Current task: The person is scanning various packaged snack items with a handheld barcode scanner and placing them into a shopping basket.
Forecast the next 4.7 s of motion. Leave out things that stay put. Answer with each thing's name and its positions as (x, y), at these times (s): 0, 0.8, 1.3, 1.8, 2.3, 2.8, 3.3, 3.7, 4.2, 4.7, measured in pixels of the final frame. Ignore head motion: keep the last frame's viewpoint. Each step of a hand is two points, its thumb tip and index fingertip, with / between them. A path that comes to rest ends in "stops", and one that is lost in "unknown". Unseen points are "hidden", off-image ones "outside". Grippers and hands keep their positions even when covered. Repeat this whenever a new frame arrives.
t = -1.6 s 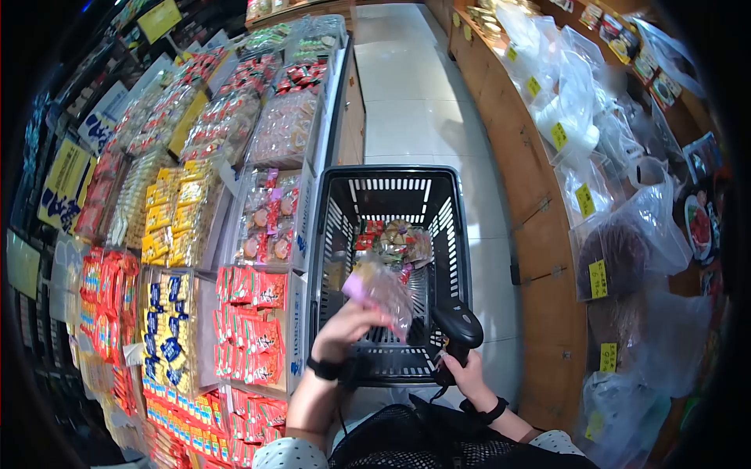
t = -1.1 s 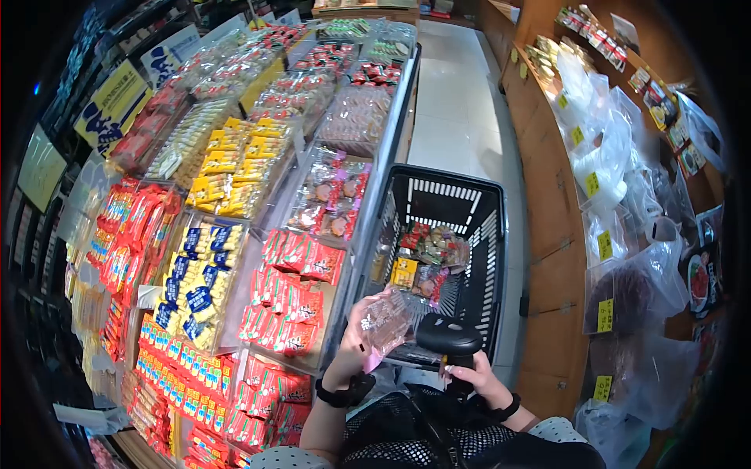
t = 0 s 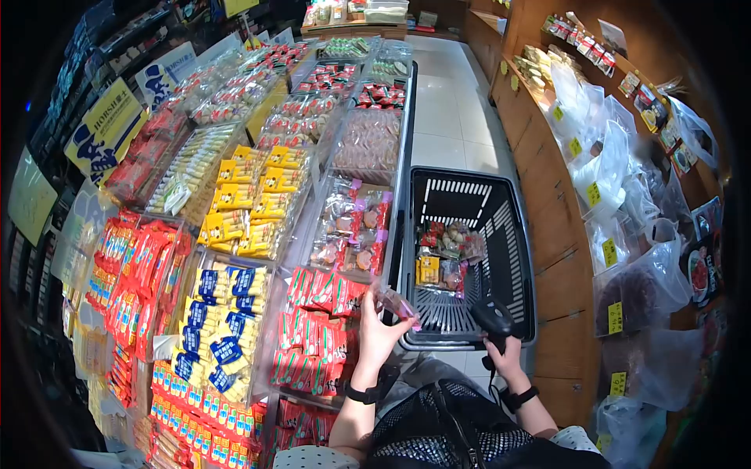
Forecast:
black handheld barcode scanner: (493, 321) (513, 237) (520, 236) (524, 228) (529, 228) (535, 222) (517, 235) (518, 231) stops
clear and pink snack packet: (397, 305) (330, 253) (323, 258) stops
clear and pink snack packet: (453, 276) (453, 276) (453, 276) (459, 225) (477, 217) (482, 223) (413, 210) (355, 199) (346, 206) (346, 206)
yellow snack packet: (428, 270) (428, 270) (428, 270) (428, 270) (428, 270) (428, 270) (428, 270) (428, 270) (428, 270) (416, 238)
left hand: (413, 316)/(375, 281) (383, 235)/(357, 218) (480, 224)/(464, 210) (476, 230)/(454, 203) (491, 199)/(487, 202) (501, 220)/(488, 188) (442, 194)/(425, 176) (391, 188)/(360, 181) (480, 180)/(467, 172) (443, 231)/(429, 206)
right hand: (486, 341)/(488, 334) (524, 251)/(521, 242) (531, 248)/(529, 242) (528, 239)/(527, 234) (532, 239)/(528, 239) (538, 233)/(530, 236) (521, 249)/(518, 253) (522, 243)/(519, 249) (524, 240)/(521, 243) (521, 238)/(518, 237)

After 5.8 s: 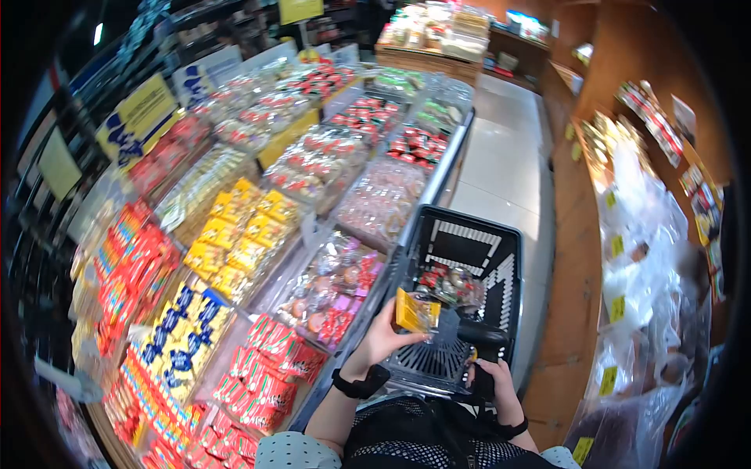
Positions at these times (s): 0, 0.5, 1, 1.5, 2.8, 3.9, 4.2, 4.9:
black handheld barcode scanner: (482, 344) (488, 342) (495, 332) (518, 354) (436, 331) (592, 328) (612, 370) (611, 306)
black plastic shopping basket: (453, 303) (453, 303) (453, 303) (453, 303) (453, 303) (454, 301) (447, 299) (423, 318)
yellow snack packet: (417, 313) (206, 260) (203, 254) (203, 254) (203, 254) hidden hidden hidden
yellow snack packet: hidden (431, 314) (431, 314) (433, 299) (237, 267) (273, 232) hidden hidden
left hand: (424, 333)/(414, 293) (223, 260)/(179, 265) (457, 250)/(446, 235) (445, 314)/(428, 286) (264, 271)/(241, 265) (459, 368)/(451, 345) (424, 368)/(392, 363) (417, 377)/(391, 364)
right hand: (481, 359)/(469, 361) (487, 356)/(474, 356) (490, 346)/(482, 347) (508, 364)/(500, 363) (444, 344)/(425, 355) (587, 335)/(575, 333) (610, 375)/(600, 376) (611, 308)/(604, 312)

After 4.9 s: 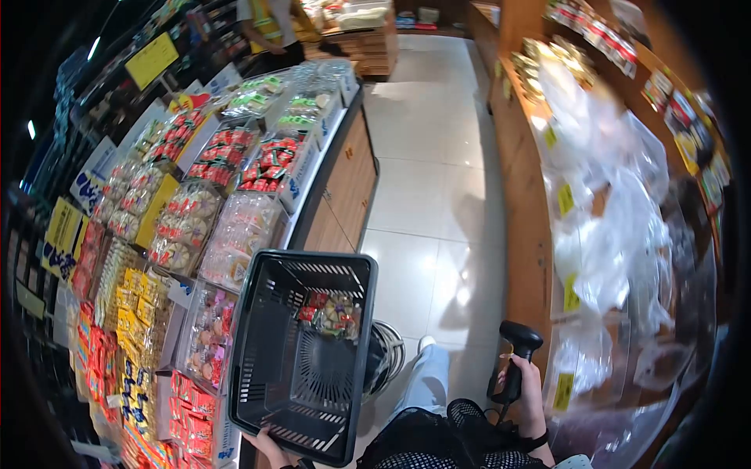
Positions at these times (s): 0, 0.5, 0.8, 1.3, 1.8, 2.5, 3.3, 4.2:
black handheld barcode scanner: (519, 346) (479, 239) (429, 209) (327, 147) (286, 178) (242, 212) (237, 201) (254, 215)
wrapped round pale cake: hidden hidden hidden (328, 303) (328, 303) (327, 317) (279, 309) (261, 273)
left hand: (267, 426)/(246, 414) (265, 429)/(247, 426) (303, 439)/(270, 452) (357, 340)/(345, 366) (321, 314)/(317, 333) (334, 304)/(323, 313) (266, 301)/(266, 322) (231, 291)/(224, 268)
right hand: (516, 352)/(506, 355) (480, 237)/(472, 246) (427, 202)/(423, 213) (333, 145)/(337, 153) (295, 171)/(299, 179) (249, 206)/(255, 214) (245, 196)/(252, 203) (270, 197)/(264, 208)

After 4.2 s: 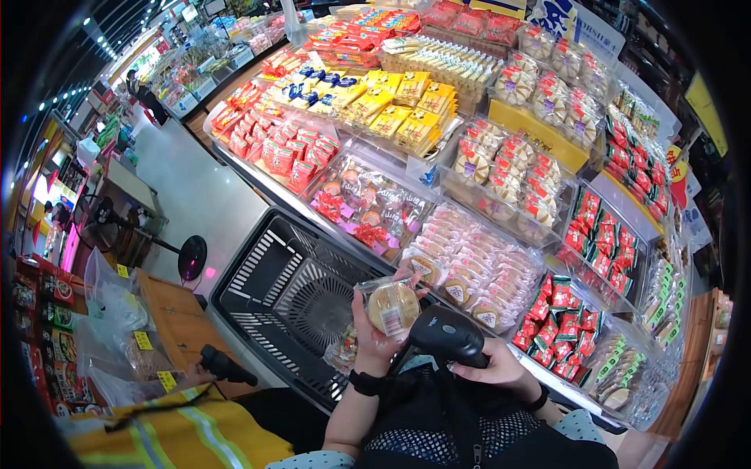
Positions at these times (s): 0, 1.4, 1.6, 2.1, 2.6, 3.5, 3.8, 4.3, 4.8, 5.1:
black handheld barcode scanner: (447, 338) (497, 337) (530, 325) (555, 302) (545, 303) (458, 361) (461, 353) (483, 361) (538, 332) (560, 335)
wrapped round pale cake: (392, 307) (409, 241) (455, 167) (472, 158) (468, 175) (468, 175) (468, 175) (468, 175) (468, 175) hidden
wrapped round pale cake: hidden hidden hidden hidden (414, 312) (356, 337) (333, 331) (405, 354) (471, 239) (494, 150)
left hand: (351, 283)/(404, 267) (448, 246)/(424, 195) (499, 171)/(484, 124) (503, 163)/(508, 136) (386, 235)/(377, 220) (368, 344)/(345, 324) (355, 358)/(316, 306) (438, 394)/(396, 323) (503, 270)/(464, 207) (507, 173)/(501, 116)
right hand: (456, 370)/(451, 353) (522, 336)/(514, 315) (550, 332)/(546, 306) (570, 310)/(569, 289) (556, 313)/(561, 291) (483, 363)/(470, 346) (480, 361)/(472, 341) (497, 377)/(490, 350) (544, 351)/(546, 327) (568, 351)/(571, 326)

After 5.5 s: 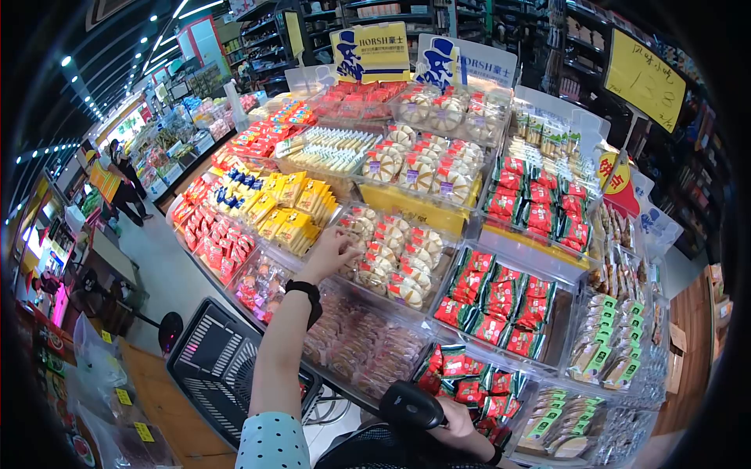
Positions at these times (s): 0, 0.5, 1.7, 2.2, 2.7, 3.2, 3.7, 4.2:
black handheld barcode scanner: (412, 407) (400, 402) (321, 425) (324, 423) (319, 441) (348, 433) (396, 416) (384, 431)
wrapped round pale cake: (351, 244) (345, 250) (342, 257) stops
clear-wrapped brown pastry: hidden hidden (269, 413) (229, 398) (257, 419) (297, 381) (332, 358) (332, 364)
left hand: (359, 254)/(353, 242) (353, 259)/(345, 250) (283, 415)/(265, 400) (220, 413)/(225, 376) (230, 409)/(248, 397) (293, 397)/(288, 362) (322, 363)/(340, 347) (326, 366)/(333, 357)
right hand: (422, 422)/(422, 398) (408, 422)/(408, 398) (335, 441)/(327, 421) (339, 440)/(331, 419) (327, 457)/(319, 434) (363, 449)/(356, 427) (408, 434)/(405, 412) (402, 444)/(397, 422)

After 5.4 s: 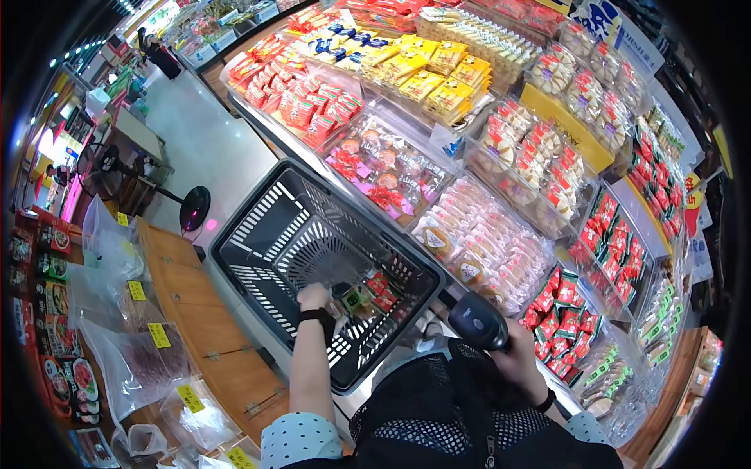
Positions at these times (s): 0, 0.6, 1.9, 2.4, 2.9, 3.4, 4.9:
black handheld barcode scanner: (479, 324) (516, 296) (566, 312) (577, 319) (574, 311) (564, 317) (554, 314)
clear-wrapped brown pastry: (329, 308) (374, 286) (508, 270) (540, 300) (518, 303) (521, 304) (508, 295)
small red and green snack packet: (377, 284) (377, 284) (377, 284) (377, 284) (377, 284) (377, 284) (385, 266)
left hand: (329, 309)/(321, 298) (363, 294)/(359, 279) (511, 308)/(519, 297) (547, 319)/(553, 307) (525, 325)/(512, 285) (529, 325)/(514, 285) (392, 273)/(383, 266)
right hand: (490, 340)/(491, 316) (508, 317)/(517, 301) (559, 341)/(562, 320) (570, 345)/(573, 326) (567, 336)/(569, 319) (557, 343)/(559, 324) (540, 341)/(548, 325)

